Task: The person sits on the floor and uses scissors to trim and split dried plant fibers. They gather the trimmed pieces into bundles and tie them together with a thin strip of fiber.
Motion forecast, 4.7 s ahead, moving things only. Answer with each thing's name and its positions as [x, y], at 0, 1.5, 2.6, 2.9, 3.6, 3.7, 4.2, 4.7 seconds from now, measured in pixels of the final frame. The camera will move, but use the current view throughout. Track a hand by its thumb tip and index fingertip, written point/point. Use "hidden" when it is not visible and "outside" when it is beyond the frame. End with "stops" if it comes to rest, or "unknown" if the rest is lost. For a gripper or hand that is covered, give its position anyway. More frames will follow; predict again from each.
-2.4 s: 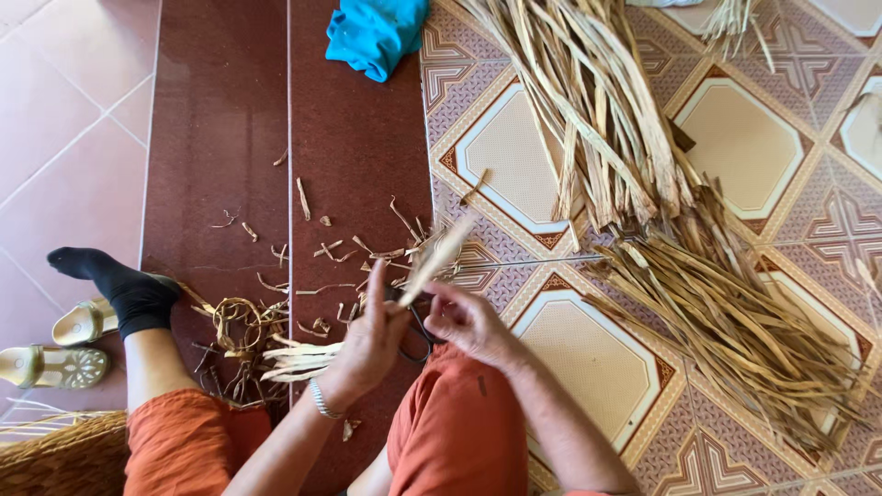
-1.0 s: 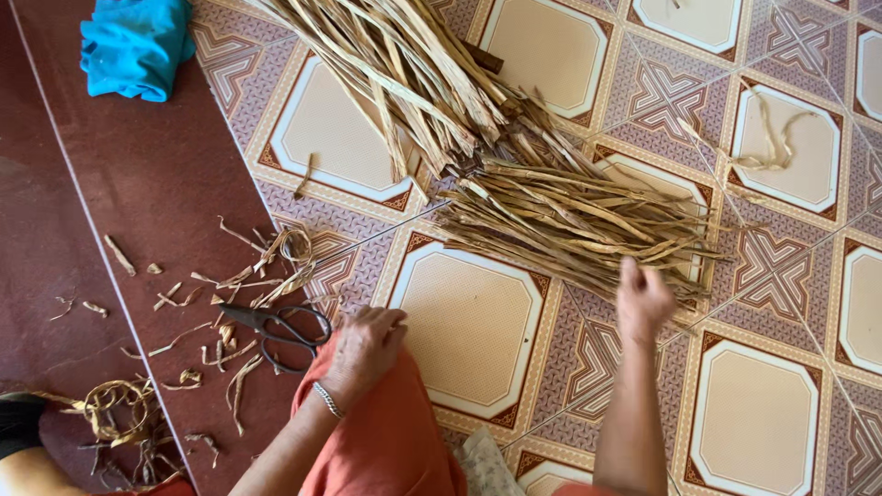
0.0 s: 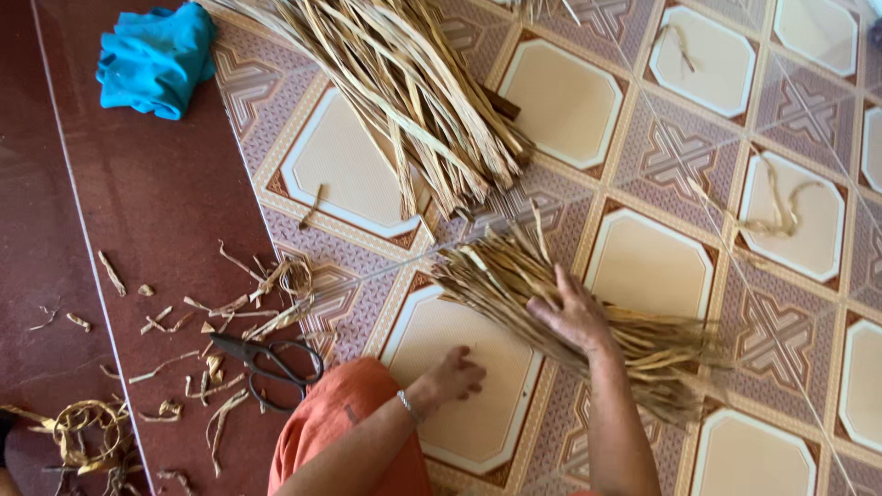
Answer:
bundle of short dried fibers: [565, 317] [354, 260] [262, 252] [288, 128] [337, 169] [328, 215] [257, 271] [275, 293]
left hand: [489, 368]/[472, 346] [279, 417]/[329, 310] [327, 315]/[292, 247] [347, 256]/[288, 163] [360, 260]/[345, 208] [354, 294]/[345, 257] [304, 325]/[308, 313] [315, 351]/[320, 332]
right hand: [532, 300]/[560, 256] [302, 330]/[278, 326] [269, 289]/[296, 255] [302, 242]/[320, 182] [328, 229]/[334, 226] [329, 257]/[324, 251] [328, 300]/[321, 289] [317, 331]/[328, 327]

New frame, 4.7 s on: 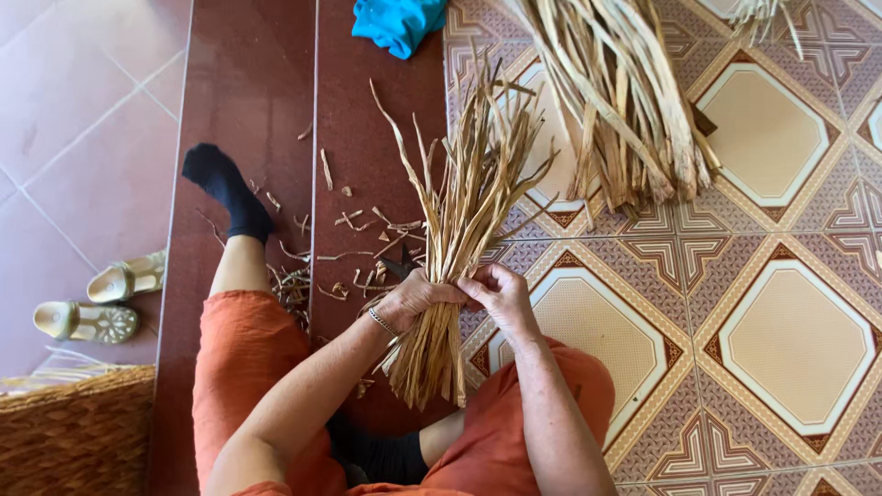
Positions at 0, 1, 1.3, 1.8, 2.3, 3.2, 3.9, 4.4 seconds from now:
bundle of short dried fibers: [455, 234] [388, 221] [393, 223] [397, 223] [377, 235] [410, 245] [385, 219] [399, 197]
long flat fiber strip: hidden [571, 246] [567, 242] [495, 207] [602, 109] [520, 117] stops
thin fiber tying strip: hidden hidden hidden hidden hidden [463, 228] [454, 243] [441, 247]
left hand: [464, 297]/[469, 282] [410, 263]/[409, 257] [413, 272]/[412, 266] [414, 272]/[417, 260] [397, 286]/[401, 273] [424, 305]/[422, 289] [404, 264]/[414, 251] [410, 261]/[407, 249]
right hand: [464, 281]/[471, 281] [590, 254]/[595, 247] [558, 247]/[554, 237] [497, 215]/[493, 205] [601, 140]/[609, 131] [459, 238]/[459, 242] [495, 216]/[488, 219] [444, 248]/[439, 240]

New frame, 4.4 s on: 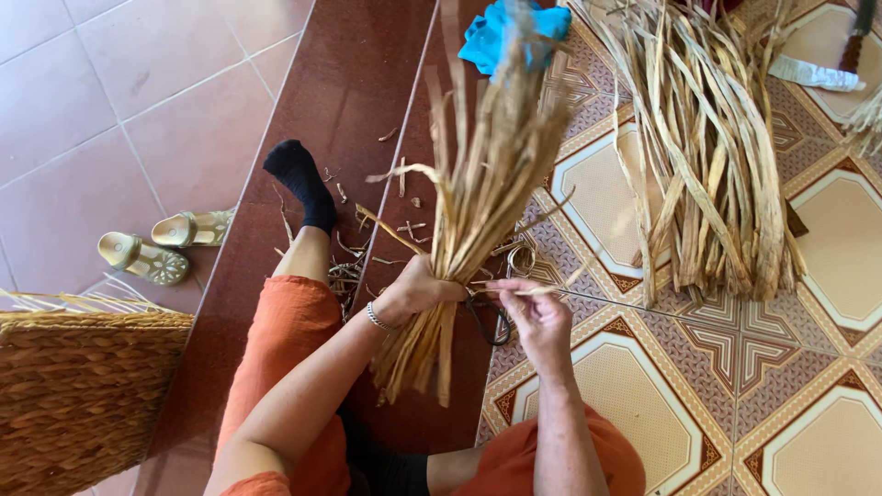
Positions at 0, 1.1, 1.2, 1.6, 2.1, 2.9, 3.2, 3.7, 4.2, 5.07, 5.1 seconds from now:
bundle of short dried fibers: [466, 227] [503, 253] [509, 254] [533, 275] [493, 251] stops
thin fiber tying strip: [496, 288] [466, 292] [468, 295] [474, 320] [464, 288] [476, 284] [481, 281] [484, 287] [485, 291] [497, 295] [495, 296]
left hand: [461, 294]/[459, 280] [457, 268]/[463, 276] [458, 267]/[456, 267] [471, 288]/[476, 290] [454, 262]/[451, 262] [473, 287]/[473, 234] [472, 294]/[479, 279] [475, 286]/[480, 272] [476, 300]/[469, 299] [487, 299]/[491, 287] [488, 301]/[492, 287]
right hand: [502, 292]/[499, 283] [501, 314]/[500, 322] [488, 319]/[486, 320] [477, 296]/[480, 271] [481, 316]/[474, 305] [474, 297]/[477, 293] [479, 293]/[484, 288] [484, 300]/[487, 294] [494, 305]/[492, 296] [510, 310]/[511, 301] [508, 308]/[508, 301]

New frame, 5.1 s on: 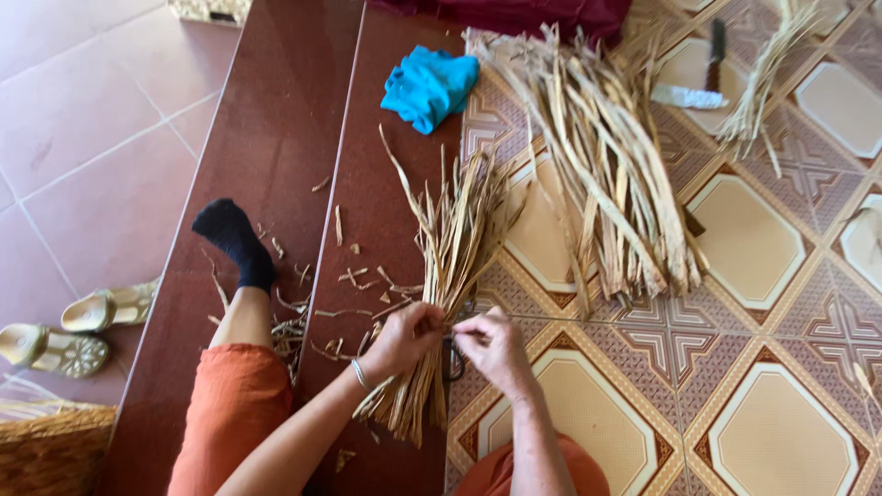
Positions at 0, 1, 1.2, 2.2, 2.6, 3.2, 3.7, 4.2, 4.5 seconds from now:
bundle of short dried fibers: [441, 287] [441, 283] [440, 283] [439, 297] [444, 298] [456, 294] [412, 250] [349, 276] [176, 331]
thin fiber tying strip: [444, 328] [434, 305] [433, 309] [433, 329] [437, 329] [444, 333] [413, 318] [345, 368] [192, 401]
left hand: [438, 334]/[440, 319] [427, 323]/[429, 294] [427, 321]/[431, 302] [434, 336]/[427, 333] [423, 331]/[413, 337] [435, 387]/[410, 341] [414, 378]/[406, 344] [369, 391]/[337, 327] [220, 440]/[181, 392]
right hand: [457, 338]/[457, 330] [436, 320]/[436, 310] [436, 322]/[435, 311] [444, 330]/[445, 319] [453, 331]/[453, 326] [437, 345]/[460, 350] [388, 443]/[425, 363] [372, 477]/[377, 407] [393, 355]/[409, 329]

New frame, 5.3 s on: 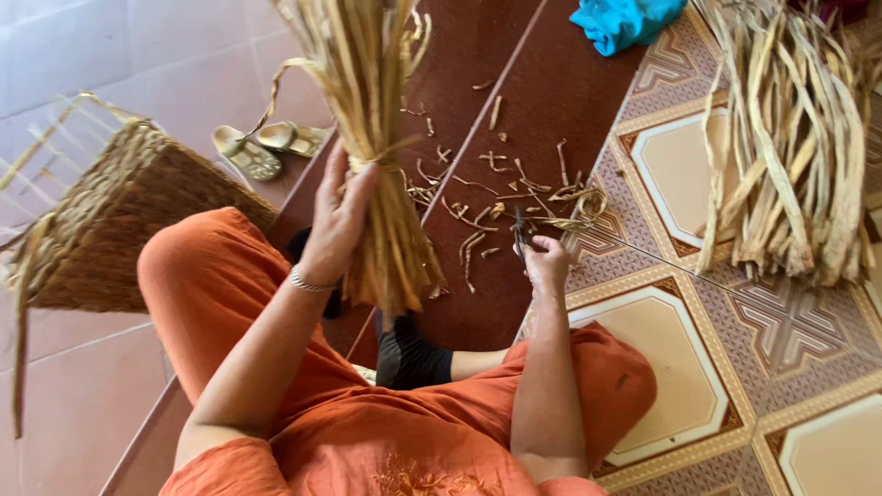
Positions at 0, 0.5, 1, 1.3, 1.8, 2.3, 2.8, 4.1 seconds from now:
bundle of short dried fibers: [369, 138] [630, 251] [413, 188] [481, 186] [530, 162] [596, 138] stops
black scissors: [522, 234] [735, 320] [641, 249] [641, 247] [641, 245] [638, 276] [634, 293] [616, 246]
thin fiber tying strip: [372, 161] hidden hidden hidden hidden [581, 177] stops
long curled fiber strip: hidden [380, 191] [380, 191] [380, 191] [380, 191] [377, 176] [383, 186] [511, 169]
pile of fiber scraps: [469, 200] [469, 200] [386, 190] [382, 175] stops
left hand: [374, 173]/[357, 129] [597, 297]/[597, 261] [422, 223]/[399, 184] [471, 255]/[451, 206] [521, 223]/[502, 175] [398, 168]/[397, 167] [393, 179]/[390, 175] [454, 177]/[449, 169]
right hand: [514, 240]/[531, 234] [729, 308]/[745, 316] [629, 255]/[645, 252] [630, 248]/[650, 246] [629, 249]/[648, 247] [623, 291]/[654, 277] [616, 310]/[646, 294] [564, 177]/[554, 190]

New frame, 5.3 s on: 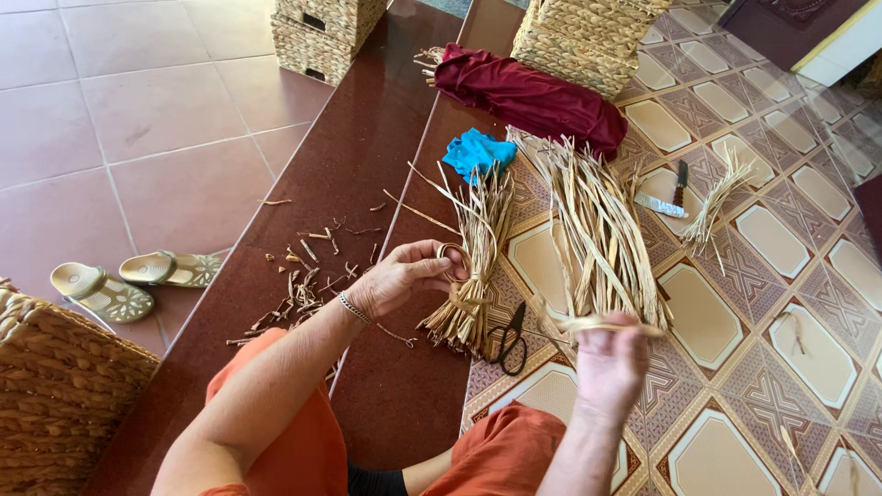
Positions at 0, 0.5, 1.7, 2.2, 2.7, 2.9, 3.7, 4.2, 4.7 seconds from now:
long curled fiber strip: [503, 282] [480, 281] [441, 295] [437, 298] [468, 281] [476, 283] [446, 294] [397, 295] [337, 311]
left hand: [444, 259]/[457, 259] [463, 273]/[466, 273] [407, 228]/[414, 236] [415, 252]/[425, 253] [387, 261]/[392, 262] [353, 275]/[345, 282] [450, 289]/[455, 277] [393, 232]/[405, 245] [275, 176]/[286, 183]
right hand: [631, 330]/[603, 325] [458, 311]/[476, 305] [471, 338]/[459, 356] [470, 320]/[457, 308] [581, 290]/[570, 287] [625, 289]/[614, 285] [442, 296]/[432, 294] [408, 302]/[392, 318] [372, 355]/[352, 357]

